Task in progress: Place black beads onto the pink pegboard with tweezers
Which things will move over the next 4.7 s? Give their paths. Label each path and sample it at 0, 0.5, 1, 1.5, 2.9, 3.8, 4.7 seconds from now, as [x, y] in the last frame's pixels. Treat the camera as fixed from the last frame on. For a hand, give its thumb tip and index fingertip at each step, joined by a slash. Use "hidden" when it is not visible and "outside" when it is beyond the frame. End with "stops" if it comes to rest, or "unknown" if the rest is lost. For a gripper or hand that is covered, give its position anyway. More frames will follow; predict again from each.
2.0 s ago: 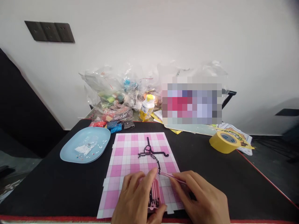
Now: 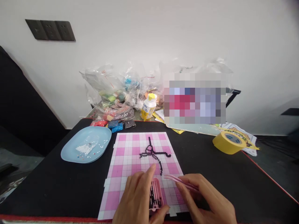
pink tweezers: [180, 181] [170, 189] [167, 185] [167, 186] [181, 183] [176, 185] [177, 181]
left hand: [151, 198]/[154, 167] [161, 201]/[150, 167] [164, 204]/[150, 167] [163, 206]/[151, 168] [151, 198]/[152, 168] [147, 194]/[151, 167] [148, 198]/[154, 168]
right hand: [180, 183]/[179, 183] [173, 189]/[170, 186] [174, 189]/[168, 184] [173, 188]/[168, 184] [185, 186]/[180, 182] [180, 187]/[176, 184] [181, 185]/[177, 182]

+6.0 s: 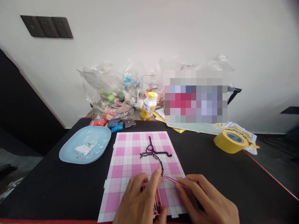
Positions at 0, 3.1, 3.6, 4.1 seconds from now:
left hand: [151, 203]/[159, 168] [147, 199]/[150, 169] [148, 200]/[151, 169] [149, 203]/[156, 170]

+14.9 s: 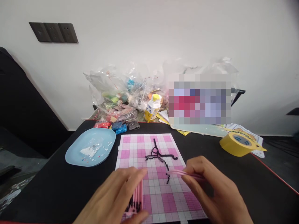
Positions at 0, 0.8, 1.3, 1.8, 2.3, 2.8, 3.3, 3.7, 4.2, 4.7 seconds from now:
small pink bead tray: [135, 199] [127, 160] [130, 160] [130, 159] [130, 160] [130, 160] [130, 161] [130, 160] stops
pink tweezers: [185, 174] [165, 140] [163, 144] [162, 147] [163, 147] [162, 148] [166, 145] [164, 148] [158, 148] [158, 149]
black bead: [167, 174] [153, 138] hidden hidden hidden hidden hidden hidden hidden hidden
left hand: [143, 203]/[146, 172] [132, 164]/[140, 147] [136, 165]/[144, 154] [134, 162]/[143, 158] [134, 162]/[143, 159] [135, 163]/[143, 156] [137, 164]/[143, 157] [135, 164]/[144, 160] stops
right hand: [183, 176]/[186, 180] [161, 140]/[164, 143] [160, 145]/[163, 148] [158, 147]/[162, 149] [159, 147]/[163, 149] [157, 149]/[161, 151] [162, 146]/[167, 148] [161, 149]/[166, 151] [155, 149]/[157, 150] [155, 150]/[157, 151]

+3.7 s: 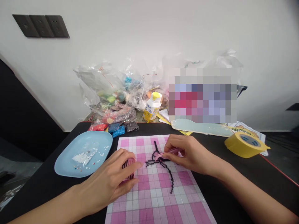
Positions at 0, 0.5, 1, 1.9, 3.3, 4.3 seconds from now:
pink tweezers: [167, 153] [159, 154] [160, 155] [158, 157] stops
right hand: [163, 155]/[168, 157] [156, 155]/[158, 156] [156, 156]/[159, 157] [154, 158]/[156, 159] stops

